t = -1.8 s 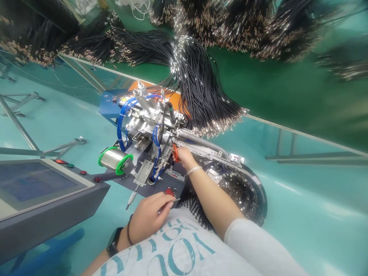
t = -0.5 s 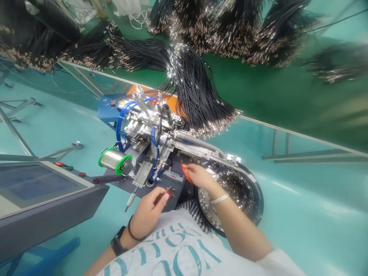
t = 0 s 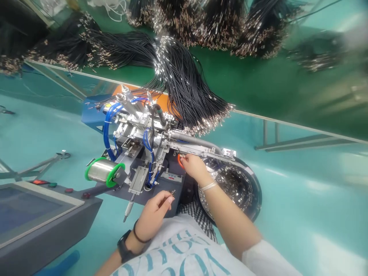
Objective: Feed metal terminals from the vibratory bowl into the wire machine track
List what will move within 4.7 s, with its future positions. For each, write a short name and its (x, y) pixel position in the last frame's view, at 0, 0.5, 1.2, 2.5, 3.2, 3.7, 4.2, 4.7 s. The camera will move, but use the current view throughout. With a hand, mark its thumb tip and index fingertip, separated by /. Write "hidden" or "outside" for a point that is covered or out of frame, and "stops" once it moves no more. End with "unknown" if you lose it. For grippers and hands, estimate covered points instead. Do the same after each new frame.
orange-handled scissors: (180, 159) (172, 153) (181, 157) (179, 170) (172, 196) (200, 139) (195, 140) (202, 142)
small thin metal hex key: (171, 194) (166, 188) (168, 188) (166, 180) (162, 191) (159, 200) (158, 198) (158, 195)
left hand: (172, 197)/(173, 203) (165, 188)/(167, 194) (168, 186)/(169, 192) (170, 185)/(167, 191) (169, 189)/(166, 196) (165, 204)/(164, 209) (165, 203)/(163, 208) (164, 200)/(163, 205)
right hand: (182, 159)/(184, 164) (174, 151)/(178, 156) (184, 155)/(188, 160) (182, 167)/(185, 172) (174, 209)/(170, 192) (202, 141)/(200, 142) (198, 141)/(197, 143) (206, 143)/(206, 145)

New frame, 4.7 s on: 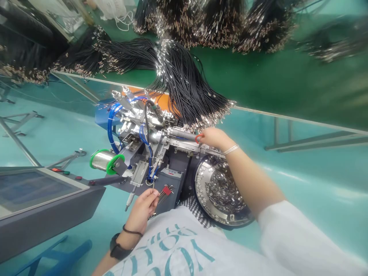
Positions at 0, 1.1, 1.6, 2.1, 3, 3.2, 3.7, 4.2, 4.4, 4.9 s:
orange-handled scissors: (199, 138) (203, 138) (189, 136) (171, 136) (202, 137) (202, 142) (195, 141) (212, 141) (211, 142) (250, 158)
left hand: (159, 190)/(158, 196) (160, 190)/(159, 195) (158, 188)/(158, 194) (155, 187)/(155, 193) (160, 191)/(161, 191) (162, 190)/(163, 191) (164, 185)/(163, 187) (164, 188)/(164, 189) (165, 183)/(167, 182) (183, 149)/(184, 145)
right hand: (203, 139)/(204, 141) (204, 140)/(202, 140) (189, 137)/(189, 138) (175, 137)/(173, 139) (202, 140)/(201, 141) (200, 141)/(199, 142) (195, 142)/(195, 142) (213, 142)/(211, 144) (211, 142)/(209, 144) (247, 156)/(241, 155)

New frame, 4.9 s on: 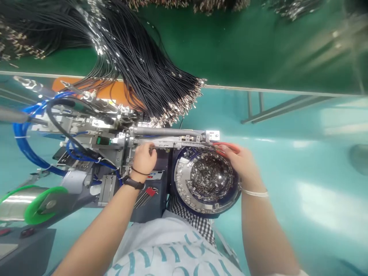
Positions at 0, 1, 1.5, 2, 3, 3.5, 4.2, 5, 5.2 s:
orange-handled scissors: (225, 147) (197, 136) (167, 133) (165, 136) (171, 130) (172, 131) (175, 136) (178, 136) (180, 136)
left hand: (154, 150)/(155, 145) (157, 182)/(160, 178) (158, 209)/(161, 208) unknown
right hand: (222, 146)/(217, 145) (194, 138)/(190, 137) (166, 135)/(166, 137) (165, 136)/(166, 140) (171, 133)/(171, 135) (173, 131)/(176, 136) (179, 135)/(183, 137) (182, 134)/(184, 135) (185, 134)/(187, 135)

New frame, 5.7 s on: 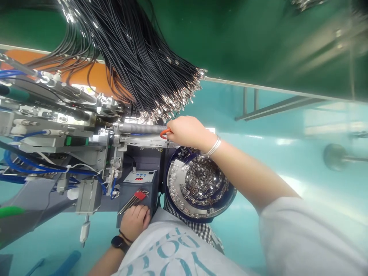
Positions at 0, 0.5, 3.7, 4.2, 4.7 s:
orange-handled scissors: (165, 133) (167, 134) (139, 207) (136, 224) (144, 207)
left hand: (148, 210)/(148, 209) (147, 211)/(148, 209) (130, 217)/(134, 216) (121, 226)/(128, 221) (117, 223)/(122, 217)

